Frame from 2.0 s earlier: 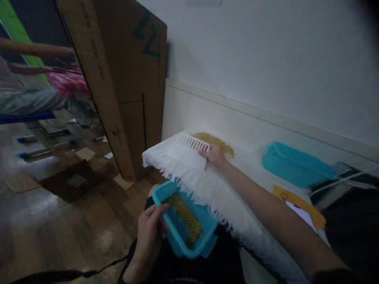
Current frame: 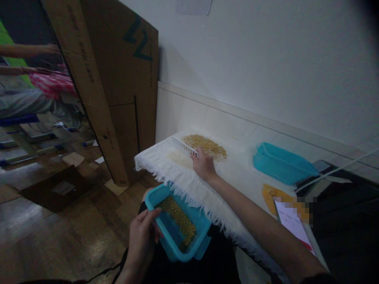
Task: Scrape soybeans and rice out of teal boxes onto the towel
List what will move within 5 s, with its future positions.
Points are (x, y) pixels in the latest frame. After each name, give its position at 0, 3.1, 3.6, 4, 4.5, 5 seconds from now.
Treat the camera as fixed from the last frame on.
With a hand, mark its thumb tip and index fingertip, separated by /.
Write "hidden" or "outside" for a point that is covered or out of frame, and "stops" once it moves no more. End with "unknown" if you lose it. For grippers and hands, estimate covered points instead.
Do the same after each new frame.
white slotted plastic scraper: (185, 148) (243, 149) (230, 155) (231, 157) (218, 146) (216, 153)
teal box with soybeans: (178, 223) (179, 222) (180, 224) (181, 225) (182, 225) (184, 228)
left hand: (161, 207)/(158, 223) (164, 208)/(160, 225) (165, 209)/(165, 218) (167, 208)/(164, 222) (168, 208)/(164, 223) (170, 209)/(165, 226)
right hand: (193, 155)/(193, 153) (247, 160)/(246, 158) (237, 163)/(236, 164) (240, 161)/(240, 164) (225, 151)/(226, 151) (228, 158)/(224, 157)

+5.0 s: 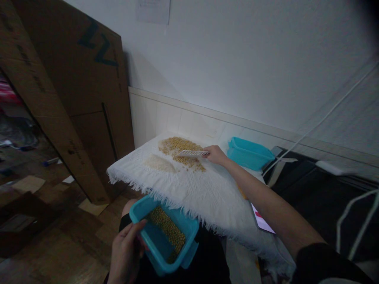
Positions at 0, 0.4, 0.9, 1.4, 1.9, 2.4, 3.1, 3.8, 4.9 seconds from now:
white slotted plastic scraper: (193, 154) (196, 159) (190, 160) (184, 161) (199, 164) (217, 160) (206, 173) (215, 190) (211, 185)
teal box with soybeans: (165, 234) (165, 234) (165, 234) (163, 233) (165, 235) (168, 236) (172, 238) (176, 238) (173, 236)
loose pile of soybeans: (182, 150) (182, 152) (173, 146) (173, 146) (173, 146) (173, 146) (184, 152) stops
left hand: (148, 219)/(145, 238) (147, 219)/(144, 237) (147, 219)/(144, 237) (145, 220)/(142, 236) (147, 220)/(146, 237) (151, 221)/(149, 237) (154, 222)/(153, 237) (160, 223)/(155, 239) (156, 223)/(152, 241)
right hand: (205, 157)/(201, 156) (210, 160)/(207, 161) unknown

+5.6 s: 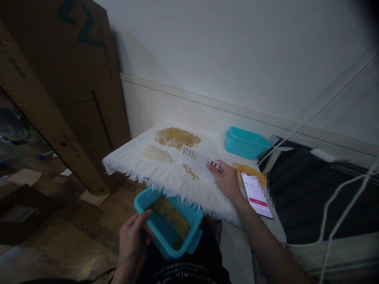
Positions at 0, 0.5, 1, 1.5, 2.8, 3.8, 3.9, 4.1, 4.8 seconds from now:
white slotted plastic scraper: (200, 160) (199, 172) (222, 186) (221, 194) (217, 205) (214, 192) (214, 190) (211, 191) (213, 185)
right hand: (210, 165)/(210, 170) (212, 178)/(209, 177) (235, 191)/(233, 190) (236, 201)/(233, 199) (234, 215)/(230, 211) (228, 197)/(226, 196) (228, 196)/(225, 195) (226, 195)/(223, 194) (226, 191)/(224, 190)

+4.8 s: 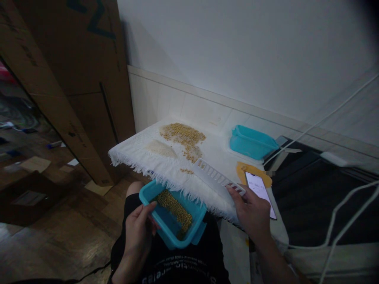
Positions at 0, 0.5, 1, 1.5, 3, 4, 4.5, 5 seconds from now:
white slotted plastic scraper: (217, 181) (214, 183) (212, 182) (212, 175) (202, 174) (224, 178) (227, 182) (226, 188)
teal box with soybeans: (174, 212) (173, 212) (172, 210) (171, 210) (164, 208) (174, 212) stops
left hand: (157, 201)/(154, 217) (157, 201)/(154, 217) (156, 201)/(153, 218) (154, 201)/(152, 217) (148, 198)/(147, 214) (158, 201)/(155, 216) stops
right hand: (230, 187)/(228, 187) (227, 188)/(224, 187) (224, 188)/(221, 189) (225, 181)/(224, 183) (214, 180)/(212, 182) (236, 185)/(236, 185) (239, 190)/(238, 190) (238, 196)/(237, 194)

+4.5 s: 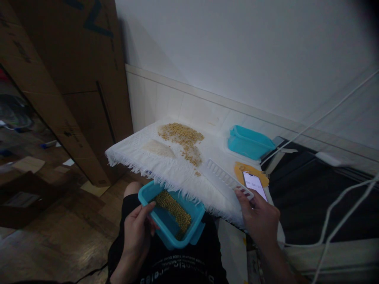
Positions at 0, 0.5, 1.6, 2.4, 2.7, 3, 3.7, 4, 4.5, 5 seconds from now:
white slotted plastic scraper: (225, 182) (224, 188) (221, 180) (218, 178) (217, 180) (214, 181) (210, 181) (204, 190) (208, 176) (220, 166)
right hand: (237, 191)/(236, 190) (237, 196)/(235, 194) (234, 191)/(234, 190) (230, 183)/(228, 183) (228, 184)/(227, 185) (226, 186)/(224, 186) (221, 186)/(219, 186) (217, 194)/(213, 193) (220, 178)/(219, 181) (231, 165)/(232, 166)

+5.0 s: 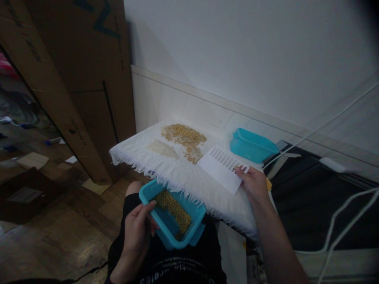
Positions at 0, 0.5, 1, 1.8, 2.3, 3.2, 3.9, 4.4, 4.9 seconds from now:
white slotted plastic scraper: (223, 168) (204, 158) (220, 152) (202, 157) (205, 160) (210, 172) (214, 170) (227, 179) (229, 185)
teal box with soybeans: (173, 212) (173, 214) (173, 213) (173, 214) (174, 214) (178, 215) (185, 221) (180, 218) (179, 215)
loose pile of soybeans: (185, 138) (185, 138) (185, 138) (189, 137) (189, 138) (195, 139) stops
left hand: (156, 201)/(153, 217) (157, 200)/(154, 218) (156, 200)/(154, 217) (157, 201)/(154, 217) (158, 202)/(154, 218) (162, 203)/(159, 217) (168, 207)/(165, 223) (166, 205)/(163, 220) (163, 204)/(161, 220)
right hand: (234, 167)/(236, 169) (213, 158)/(213, 159) (231, 153)/(230, 156) (215, 160)/(211, 160) (217, 164)/(214, 164) (227, 189)/(219, 181) (228, 184)/(224, 181) (234, 194)/(231, 192) (235, 199)/(232, 205)

